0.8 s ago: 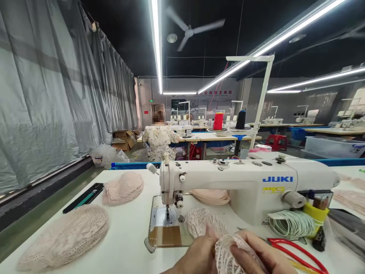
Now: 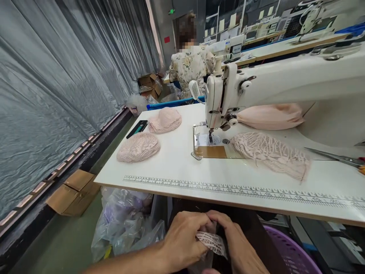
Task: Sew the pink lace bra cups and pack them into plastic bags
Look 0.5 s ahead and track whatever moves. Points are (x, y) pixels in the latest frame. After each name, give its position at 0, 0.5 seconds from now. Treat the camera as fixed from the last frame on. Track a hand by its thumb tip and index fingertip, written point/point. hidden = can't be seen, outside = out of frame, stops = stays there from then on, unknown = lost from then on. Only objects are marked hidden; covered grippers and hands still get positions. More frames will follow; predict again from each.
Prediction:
left hand: (204, 245)/(215, 241) (215, 267)/(211, 245)
right hand: (218, 259)/(212, 218) (216, 237)/(221, 251)

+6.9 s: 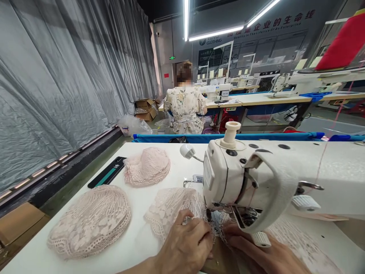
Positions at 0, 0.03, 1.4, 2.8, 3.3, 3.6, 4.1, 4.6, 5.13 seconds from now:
left hand: (218, 246)/(214, 239) (217, 244)/(213, 239) (214, 240)/(213, 232) (211, 234)/(214, 232) (219, 255)/(213, 235) (218, 255)/(213, 233) (219, 255)/(212, 236) (217, 252)/(211, 234) (216, 251)/(212, 235)

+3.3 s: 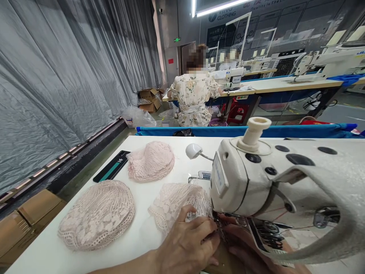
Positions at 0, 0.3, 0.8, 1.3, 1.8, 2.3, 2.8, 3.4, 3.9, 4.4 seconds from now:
right hand: (240, 241)/(224, 228) (241, 248)/(228, 232) (241, 240)/(226, 224) (242, 241)/(224, 224) (231, 247)/(224, 231) (239, 247)/(224, 233) (235, 243)/(218, 229) (241, 245)/(225, 233) (238, 250)/(224, 234) (236, 251)/(227, 239)

